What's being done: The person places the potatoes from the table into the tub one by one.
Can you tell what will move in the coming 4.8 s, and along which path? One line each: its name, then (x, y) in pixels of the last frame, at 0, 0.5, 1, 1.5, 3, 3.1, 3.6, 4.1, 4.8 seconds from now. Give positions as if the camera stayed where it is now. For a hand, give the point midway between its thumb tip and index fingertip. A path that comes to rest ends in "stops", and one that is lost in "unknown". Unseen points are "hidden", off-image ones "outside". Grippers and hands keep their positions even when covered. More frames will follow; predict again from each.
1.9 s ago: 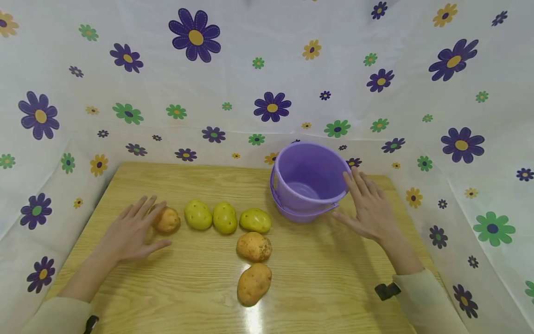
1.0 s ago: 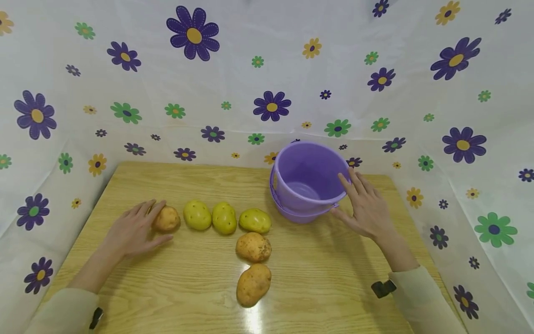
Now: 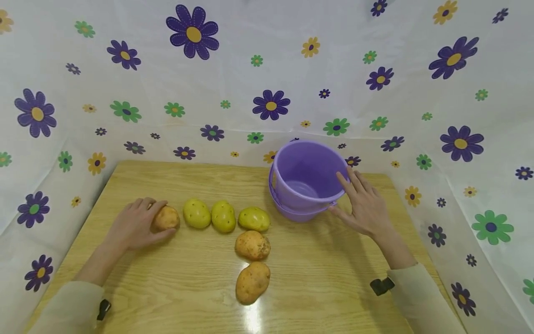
small brown potato: (166, 218) (169, 215) (190, 209) (211, 204) (261, 189) (263, 187) (278, 180) (293, 177) (303, 174)
left hand: (175, 215) (178, 213) (198, 206) (219, 201) (267, 187) (269, 185) (283, 179) (298, 177) (306, 174)

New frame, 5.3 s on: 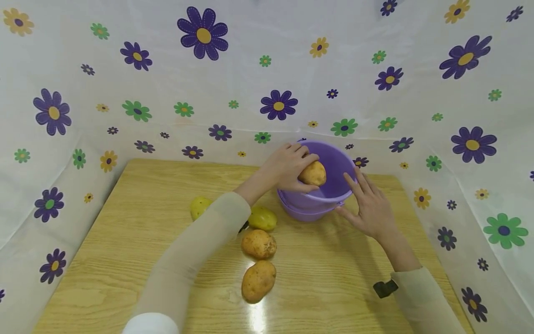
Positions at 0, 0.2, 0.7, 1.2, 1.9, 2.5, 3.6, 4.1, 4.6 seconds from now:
small brown potato: (313, 173) (314, 173) (314, 173) (322, 191) stops
left hand: (316, 174) (317, 173) (317, 173) (318, 172) (309, 175) (298, 175) (268, 178) (250, 187) (234, 194)

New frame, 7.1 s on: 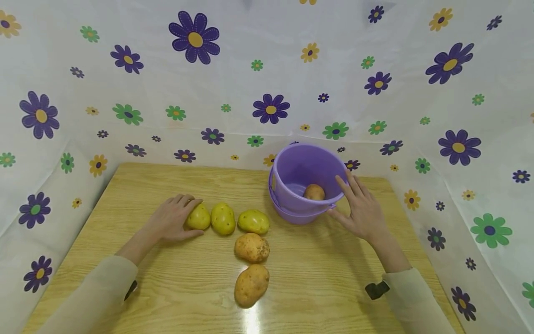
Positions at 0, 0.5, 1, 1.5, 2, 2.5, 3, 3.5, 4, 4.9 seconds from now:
yellow-green potato: (198, 217) (198, 217) (195, 218) (195, 213) (196, 208) (206, 203) (221, 199) (238, 194) (249, 188) (262, 180)
left hand: (206, 214) (206, 214) (203, 215) (202, 211) (203, 205) (213, 201) (227, 197) (243, 192) (254, 187) (267, 178)

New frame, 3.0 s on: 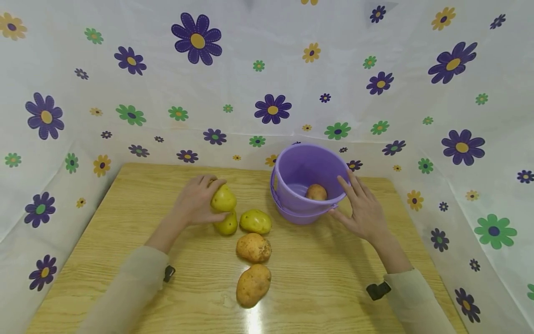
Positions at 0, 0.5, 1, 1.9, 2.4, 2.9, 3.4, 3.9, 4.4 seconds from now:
yellow-green potato: (223, 199) (240, 194) (251, 188) (264, 180) (275, 177) (290, 177) (298, 176) (304, 176) (309, 176)
left hand: (229, 197) (245, 193) (256, 187) (269, 178) (279, 176) (293, 177) (301, 176) (307, 177) (311, 178)

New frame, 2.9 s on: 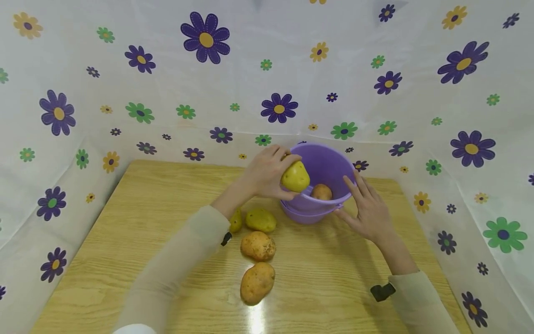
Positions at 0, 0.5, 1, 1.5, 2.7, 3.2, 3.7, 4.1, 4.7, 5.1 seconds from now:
yellow-green potato: (295, 176) (304, 175) (310, 175) (315, 175) hidden hidden hidden (303, 192) stops
left hand: (299, 176) (307, 175) (312, 176) (317, 177) (321, 175) (317, 178) (310, 176) (303, 177) (290, 185) (280, 190)

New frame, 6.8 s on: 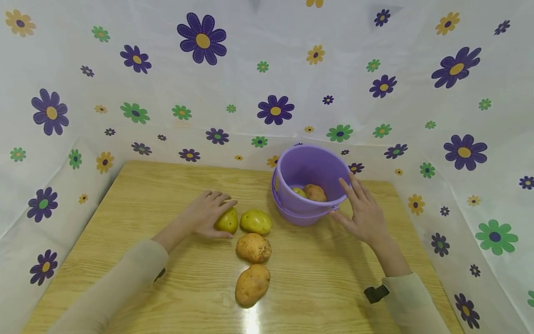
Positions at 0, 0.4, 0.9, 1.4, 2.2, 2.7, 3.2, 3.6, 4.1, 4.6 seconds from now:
yellow-green potato: (227, 220) (227, 220) (227, 220) (227, 220) (225, 219) (229, 216) (235, 210) (240, 205) (252, 200) (260, 192)
left hand: (237, 216) (238, 217) (236, 217) (236, 218) (232, 219) (236, 215) (242, 209) (249, 204) (258, 199) (268, 191)

